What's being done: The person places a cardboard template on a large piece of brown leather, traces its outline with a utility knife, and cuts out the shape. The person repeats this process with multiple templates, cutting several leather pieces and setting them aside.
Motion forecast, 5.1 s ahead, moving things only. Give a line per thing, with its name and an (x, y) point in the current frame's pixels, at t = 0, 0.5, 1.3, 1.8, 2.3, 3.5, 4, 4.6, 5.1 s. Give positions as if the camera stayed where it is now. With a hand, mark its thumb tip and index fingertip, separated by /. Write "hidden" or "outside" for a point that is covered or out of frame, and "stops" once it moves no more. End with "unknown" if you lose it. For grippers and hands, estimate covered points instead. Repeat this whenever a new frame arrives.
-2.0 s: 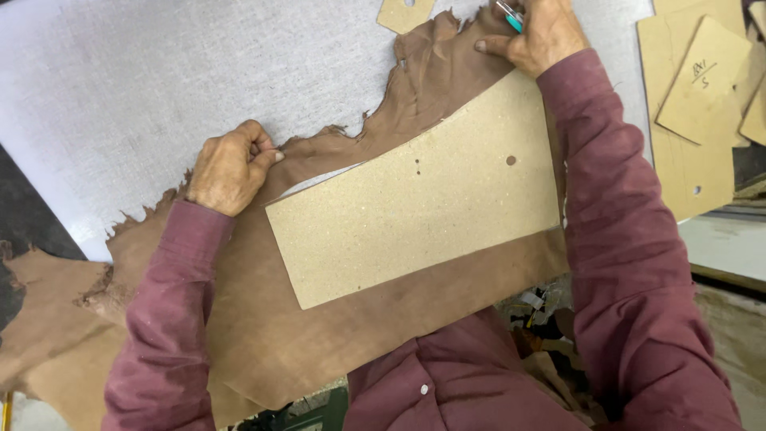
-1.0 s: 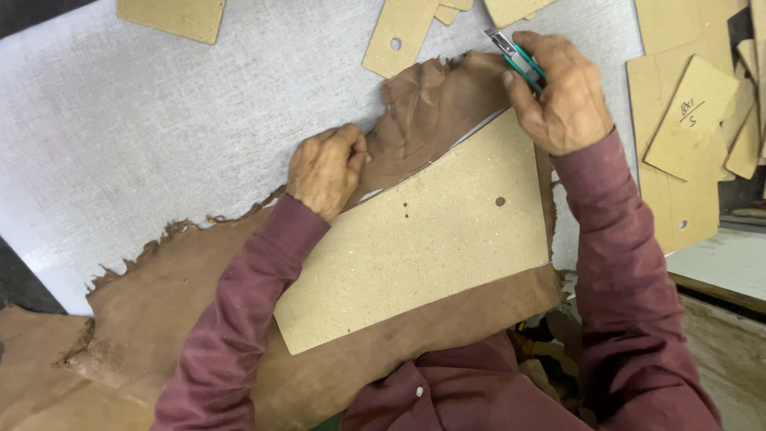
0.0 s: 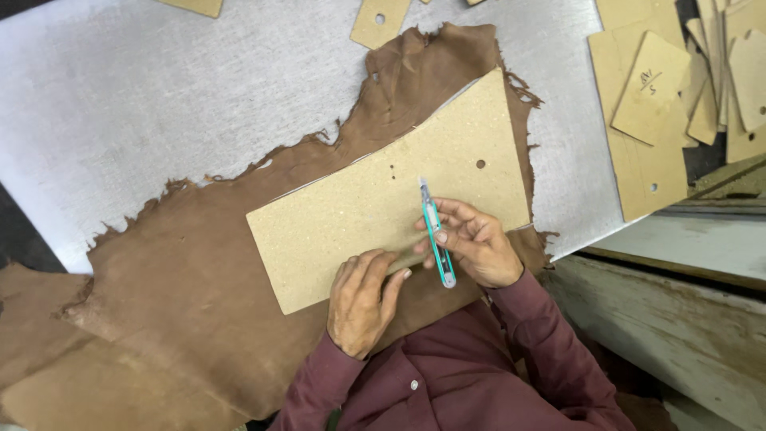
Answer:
brown leather hide: (197, 293) (197, 293) (192, 278) (204, 282) (200, 288) (180, 287) stops
teal utility knife: (437, 236) (568, 254) (551, 264) (554, 270) (556, 270) (475, 267) (457, 285) (442, 309) (528, 218)
left hand: (400, 274)/(390, 256) (395, 259)/(377, 236) (382, 277)/(374, 251) (360, 355)/(366, 331) (366, 362)/(369, 353) (373, 336)/(356, 339) (344, 312)/(329, 308) (337, 319)/(324, 313) (295, 308)/(278, 295)
right hand: (442, 236)/(427, 204) (571, 251)/(558, 256) (530, 260)/(545, 253) (533, 276)/(536, 274) (544, 270)/(550, 260) (476, 261)/(454, 247) (455, 264)/(439, 280) (447, 310)/(428, 286) (507, 223)/(523, 201)

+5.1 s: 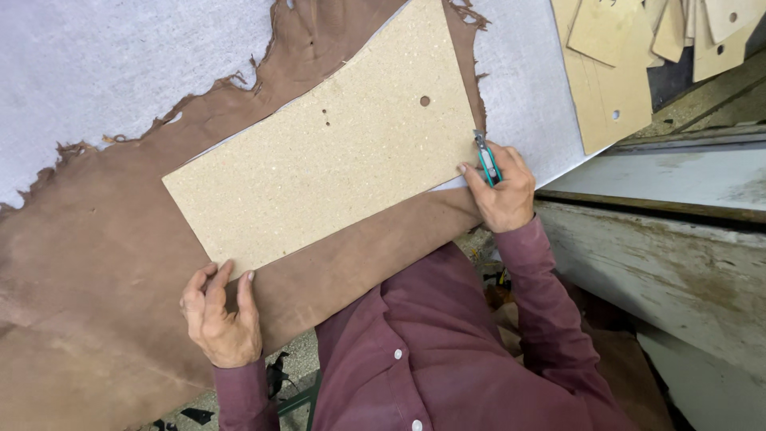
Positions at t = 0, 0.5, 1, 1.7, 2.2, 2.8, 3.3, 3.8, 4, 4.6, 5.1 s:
brown leather hide: (114, 263) (114, 263) (114, 263) (114, 263) (114, 263) (114, 263) (114, 263) (183, 282) (185, 285) (191, 297) (128, 279)
teal utility knife: (487, 160) (499, 159) (504, 156) (284, 261) (287, 259) (411, 209) (497, 172) (377, 156) (320, 180) (310, 187) (247, 206)
left hand: (248, 275)/(227, 264) (249, 275)/(231, 267) (253, 274)/(236, 263) (254, 237)/(284, 166) (251, 240)/(287, 170) (234, 255)/(263, 184) (227, 243)/(262, 182) (157, 169)/(110, 120) (159, 186)/(126, 170) (140, 193)/(90, 176) (386, 251)/(332, 217)
right hand: (466, 168)/(481, 143) (474, 170)/(486, 147) (485, 164)/(492, 143) (287, 271)/(261, 260) (281, 277)/(253, 264) (369, 233)/(351, 224) (500, 179)/(496, 166) (380, 163)/(369, 144) (331, 186)/(315, 170) (315, 191)/(299, 179) (284, 246)/(250, 256)

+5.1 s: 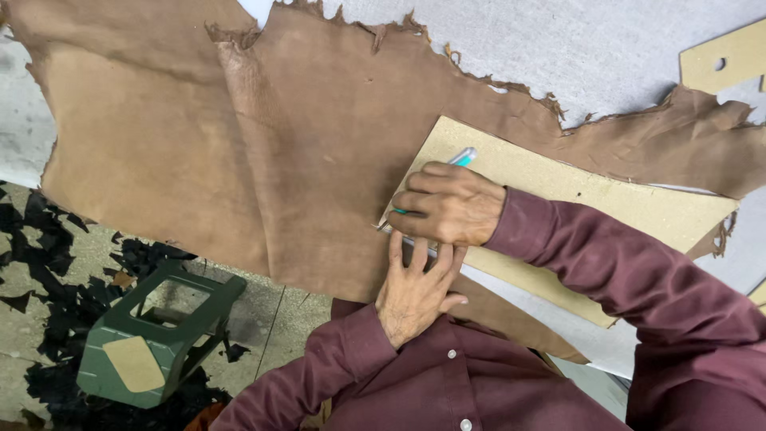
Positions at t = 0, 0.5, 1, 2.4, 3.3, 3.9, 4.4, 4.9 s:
brown leather hide: (311, 156) (311, 156) (311, 156) (311, 156) (311, 156) (346, 118) (310, 187) (300, 176)
teal utility knife: (437, 180) (431, 157) (425, 163) (554, 181) outside (702, 217) (732, 135) (754, 86)
left hand: (466, 300)/(463, 241) (467, 308)/(463, 242) (468, 312)/(463, 247) (453, 240)/(441, 170) (425, 238)/(417, 160) (518, 271)/(554, 207) (401, 100)/(408, 38) (361, 37)/(349, 18)
right hand: (426, 233)/(397, 214) (416, 226)/(392, 214) (416, 234)/(390, 221) (485, 168)/(482, 137) outside (706, 208)/(713, 205) (718, 128)/(738, 118) (723, 81)/(746, 63)

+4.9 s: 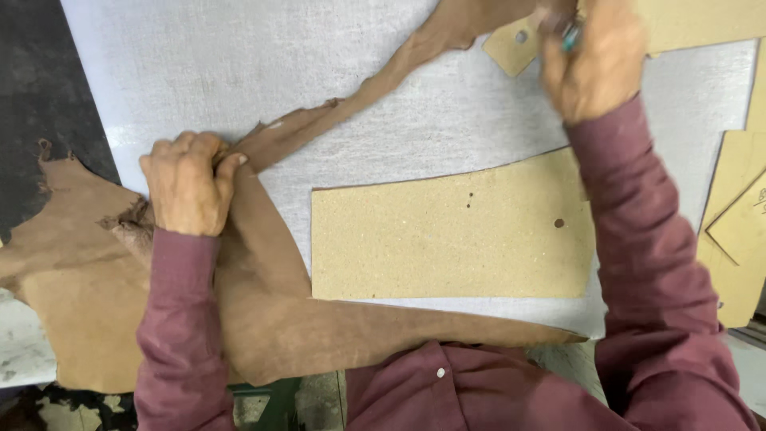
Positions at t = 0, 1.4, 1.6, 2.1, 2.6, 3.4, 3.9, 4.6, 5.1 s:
brown leather hide: (245, 281) (199, 257) (201, 273) (193, 280) stops
teal utility knife: (567, 36) (335, 324) (304, 350) (250, 374) (493, 316) (497, 249) (494, 239) (465, 319) (478, 272)
yellow pen: hidden outside outside (63, 312) (497, 312) (502, 240) (501, 229) (477, 310) outside
left hand: (242, 153)/(225, 146) (194, 361)/(187, 354) (37, 306)/(8, 300) (79, 329)/(72, 328) (398, 300)/(397, 267) (440, 316)/(437, 237) (441, 314)/(439, 238) (417, 321)/(415, 292) (33, 330)/(33, 323)
right hand: (543, 42)/(546, 23) (315, 315)/(314, 299) (282, 336)/(284, 318) (224, 366)/(232, 340) (469, 283)/(468, 278) (481, 225)/(486, 218) (476, 215)/(482, 207) (434, 306)/(433, 295) (456, 253)/(480, 236)

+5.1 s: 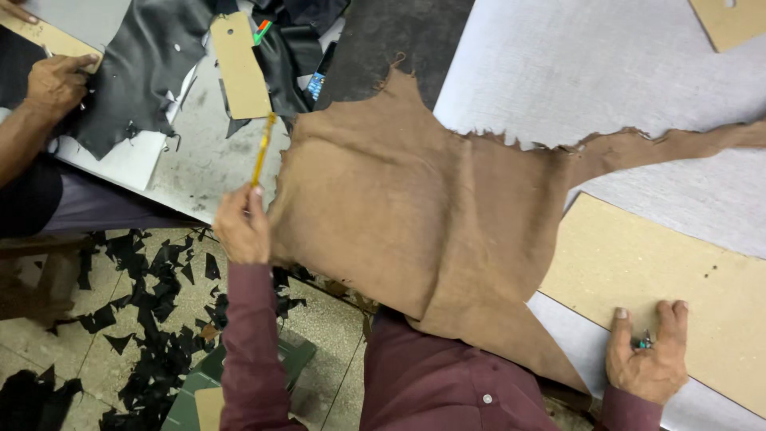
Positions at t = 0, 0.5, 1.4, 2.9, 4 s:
teal utility knife: (643, 344) (610, 336) outside outside outside
yellow pen: (261, 156) (245, 139) hidden hidden hidden
left hand: (258, 185)/(256, 180) (299, 167)/(280, 146) outside outside outside
right hand: (624, 316)/(661, 312) (605, 312)/(645, 307) outside outside outside

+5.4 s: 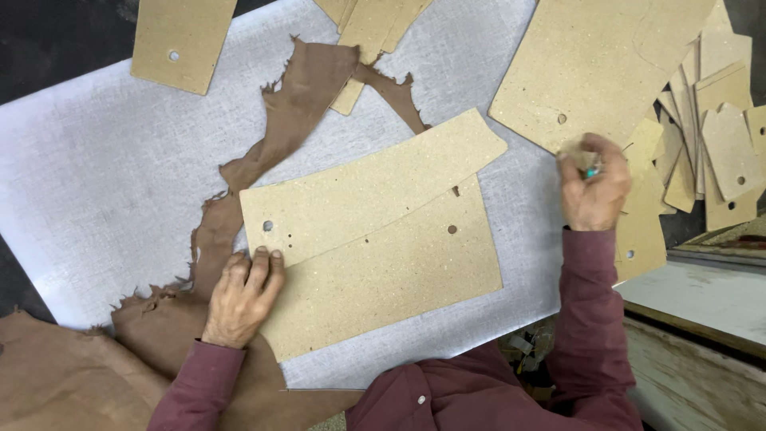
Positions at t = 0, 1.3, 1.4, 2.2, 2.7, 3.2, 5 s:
brown leather hide: (132, 371) (132, 371) (132, 371) (132, 371) (132, 371) (132, 371) outside
wide tapered cardboard template: (383, 275) (383, 275) (383, 275) (405, 257) (499, 216) (173, 185) (62, 184)
teal utility knife: (591, 171) (538, 107) (542, 80) (548, 219) (666, 206) (507, 230) (398, 288)
narrow curved cardboard template: (371, 192) (346, 138) (352, 104) (346, 116) (346, 116) (346, 116) hidden
cut brown leather panel: hidden hidden hidden (419, 180) (451, 159) outside outside
left hand: (266, 269)/(279, 250) (214, 212)/(192, 196) (215, 190)/(186, 167) (345, 285)/(308, 237) (380, 241)/(373, 212) outside (268, 288)/(246, 267)
right hand: (560, 157)/(580, 142) (502, 96)/(505, 78) (510, 70)/(520, 46) (510, 226)/(510, 220) (619, 199)/(630, 197) (470, 220)/(472, 207) (363, 278)/(382, 293)

